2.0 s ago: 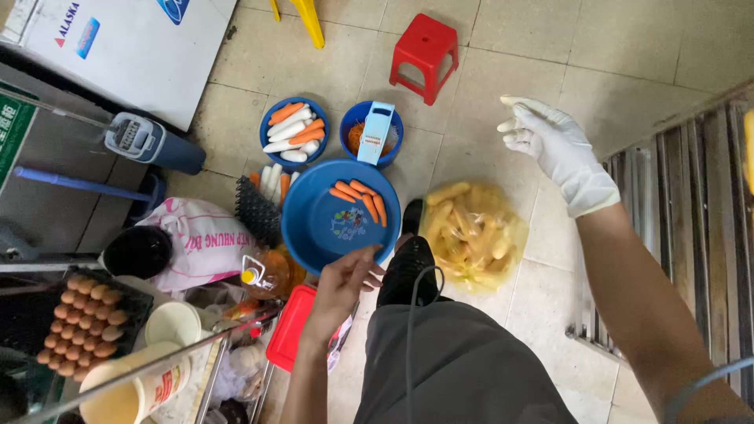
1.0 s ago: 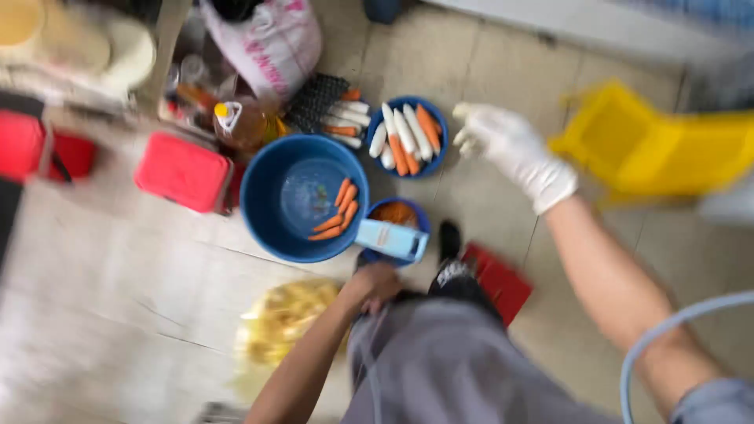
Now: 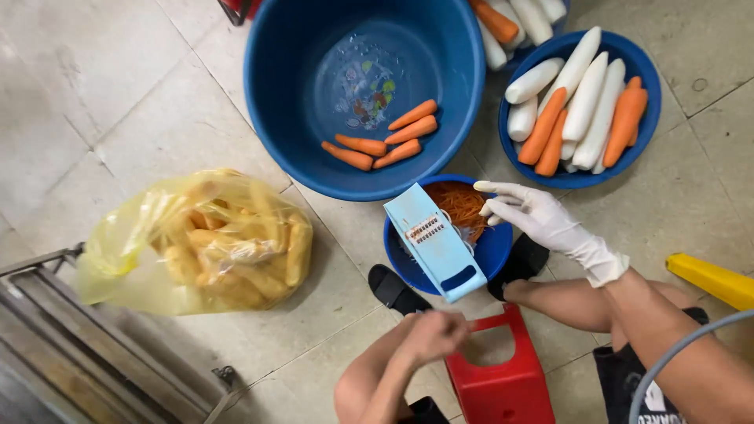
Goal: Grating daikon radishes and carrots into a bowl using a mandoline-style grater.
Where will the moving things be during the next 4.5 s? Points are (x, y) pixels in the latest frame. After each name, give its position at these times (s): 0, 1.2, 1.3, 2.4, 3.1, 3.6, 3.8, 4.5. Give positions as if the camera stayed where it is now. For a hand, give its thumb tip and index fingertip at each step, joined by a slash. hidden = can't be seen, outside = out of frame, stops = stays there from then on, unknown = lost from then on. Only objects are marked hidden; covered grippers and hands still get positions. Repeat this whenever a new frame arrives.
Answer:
light blue mandoline grater: (435, 241) (386, 244) (390, 246) (396, 228) (429, 226) (428, 227) (433, 226) (436, 220)
long peeled white daikon radish: (600, 114) (600, 114) (600, 114) (600, 114) (581, 99) (584, 91) (577, 122) (536, 203)
left hand: (469, 346)/(467, 349) (369, 255)/(385, 256) (376, 257)/(392, 258) (379, 242)/(395, 238) (414, 236)/(412, 228) (411, 237)/(408, 227) (417, 238)/(413, 228) (429, 230)/(413, 223)
right hand: (493, 205)/(478, 190) (468, 241)/(462, 220) (460, 243)/(454, 224) (451, 238)/(438, 229) (545, 137)/(564, 124) (563, 135)/(573, 127) (560, 146)/(578, 112) (566, 258)/(570, 235)

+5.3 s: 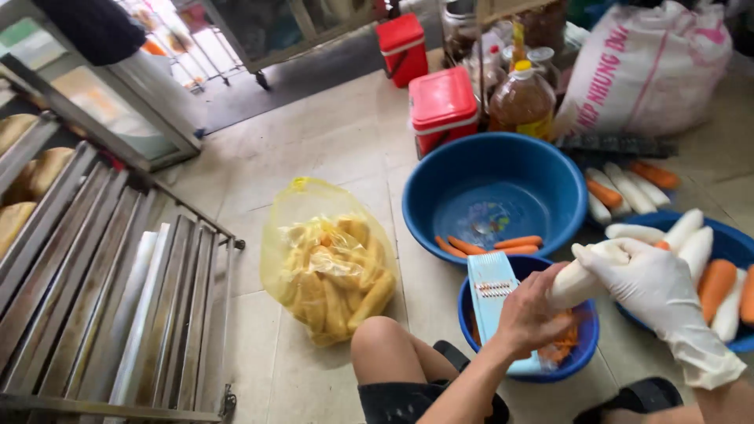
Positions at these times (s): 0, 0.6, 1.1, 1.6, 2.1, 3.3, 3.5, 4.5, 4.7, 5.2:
light blue mandoline grater: (497, 309) (497, 309) (504, 300) (515, 303) (504, 305) (507, 298) stops
long peeled white daikon radish: (586, 273) (528, 286) (555, 283) (573, 276) (513, 317) (509, 290) (507, 285) (499, 248) (518, 313) (519, 318)
left hand: (586, 326)/(558, 261) (532, 278)/(543, 282) (489, 282)/(483, 281) (516, 286)/(494, 278) (476, 285)/(484, 298) (477, 277)/(500, 287) stops
right hand: (585, 253)/(600, 252) (541, 313)/(535, 304) (566, 307)/(559, 292) (583, 323)/(575, 307) (515, 344)/(511, 313) (508, 304)/(518, 276) (503, 309)/(519, 280) (499, 274)/(512, 253) (526, 330)/(511, 300) (513, 322)/(520, 289)

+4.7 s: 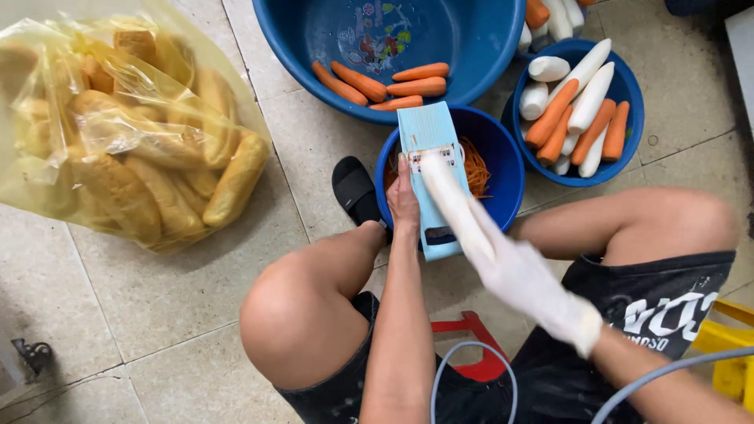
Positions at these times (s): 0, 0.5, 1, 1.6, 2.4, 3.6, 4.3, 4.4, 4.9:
long peeled white daikon radish: (456, 210) (465, 222) (458, 226) (454, 235) (450, 139) (463, 237) (428, 112) (444, 144) (454, 148)
right hand: (478, 241)/(460, 203) (473, 241)/(480, 192) (469, 249)/(476, 203) (459, 264)/(465, 211) (457, 173)/(467, 131) (465, 258)/(468, 210) (444, 153)/(452, 116) (459, 183)/(453, 144) (462, 169)/(463, 131)

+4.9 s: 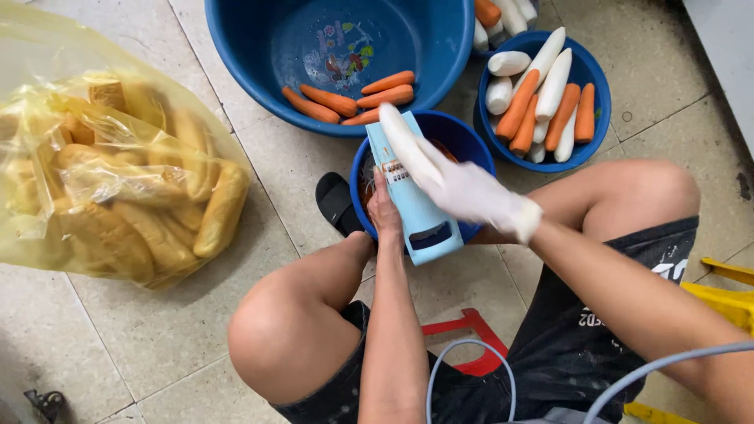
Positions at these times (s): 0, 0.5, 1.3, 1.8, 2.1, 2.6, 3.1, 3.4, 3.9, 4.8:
light blue mandoline grater: (415, 188) (415, 193) (386, 187) (402, 187) (403, 183) (404, 184) (402, 183) (402, 186) (408, 179) (407, 190)
long peeled white daikon radish: (410, 151) (413, 113) (446, 203) (439, 205) (419, 218) (383, 109) (385, 111) (421, 223) (455, 156) (462, 223)
left hand: (374, 169)/(397, 170) (375, 169)/(398, 174) (346, 166)/(373, 148) (362, 165)/(385, 165) (365, 165)/(386, 165) (369, 166)/(394, 169) (368, 165)/(392, 169) (367, 173)/(392, 172) (368, 160)/(393, 159) (368, 171)/(395, 172)
right hand: (420, 169)/(416, 134) (416, 137)/(423, 108) (447, 194)/(443, 184) (451, 238)/(452, 202) (425, 255)/(432, 210) (401, 138)/(398, 116) (396, 135)/(394, 112) (431, 237)/(403, 203) (444, 157)/(433, 150) (490, 242)/(489, 225)

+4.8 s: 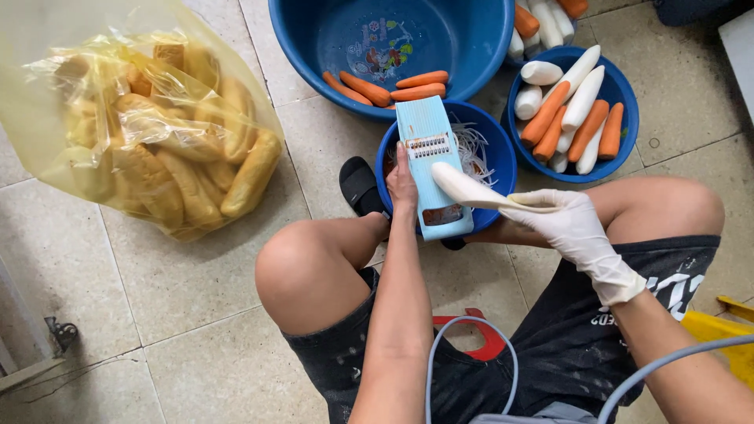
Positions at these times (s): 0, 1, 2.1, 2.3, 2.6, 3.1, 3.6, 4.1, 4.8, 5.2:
long peeled white daikon radish: (485, 194) (447, 188) (430, 114) (438, 192) (433, 154) (444, 186) (445, 203) (445, 202) (424, 97) (429, 124)
right hand: (510, 212)/(510, 199) (442, 209)/(453, 161) (433, 138)/(446, 99) (438, 207)/(437, 165) (437, 163)/(442, 125) (448, 185)/(453, 146) (448, 205)/(450, 164) (450, 201)/(451, 162) (426, 122)/(433, 84) (431, 147)/(435, 110)

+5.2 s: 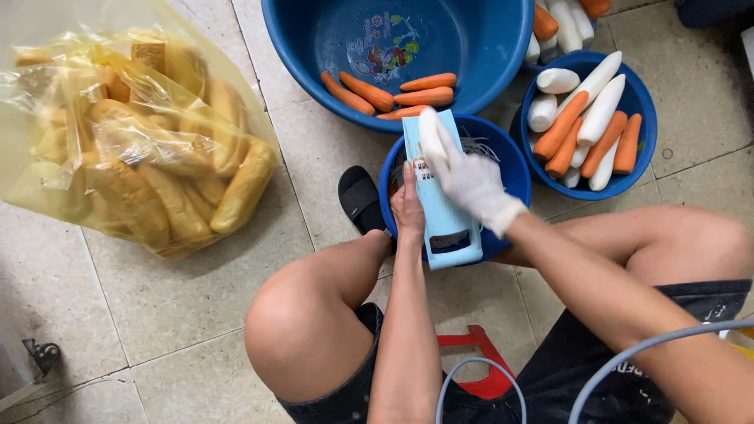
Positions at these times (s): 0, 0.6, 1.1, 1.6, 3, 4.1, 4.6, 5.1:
light blue mandoline grater: (442, 188) (439, 193) (442, 191) (444, 199) (407, 178) (443, 179) stops
long peeled white daikon radish: (434, 144) (428, 120) (418, 122) (440, 128) (471, 199) (440, 161) (440, 139) (438, 123)
left hand: (406, 169)/(429, 180) (406, 170)/(428, 178) (406, 167)/(427, 175) (407, 171)/(428, 182) (359, 160)/(406, 133) (409, 158)/(428, 170) stops
right hand: (435, 168)/(440, 128) (431, 142)/(438, 104) (421, 139)/(424, 103) (441, 121)/(443, 98) (455, 205)/(461, 218) (446, 184)/(447, 153) (445, 158)/(448, 129) (441, 140)/(444, 113)

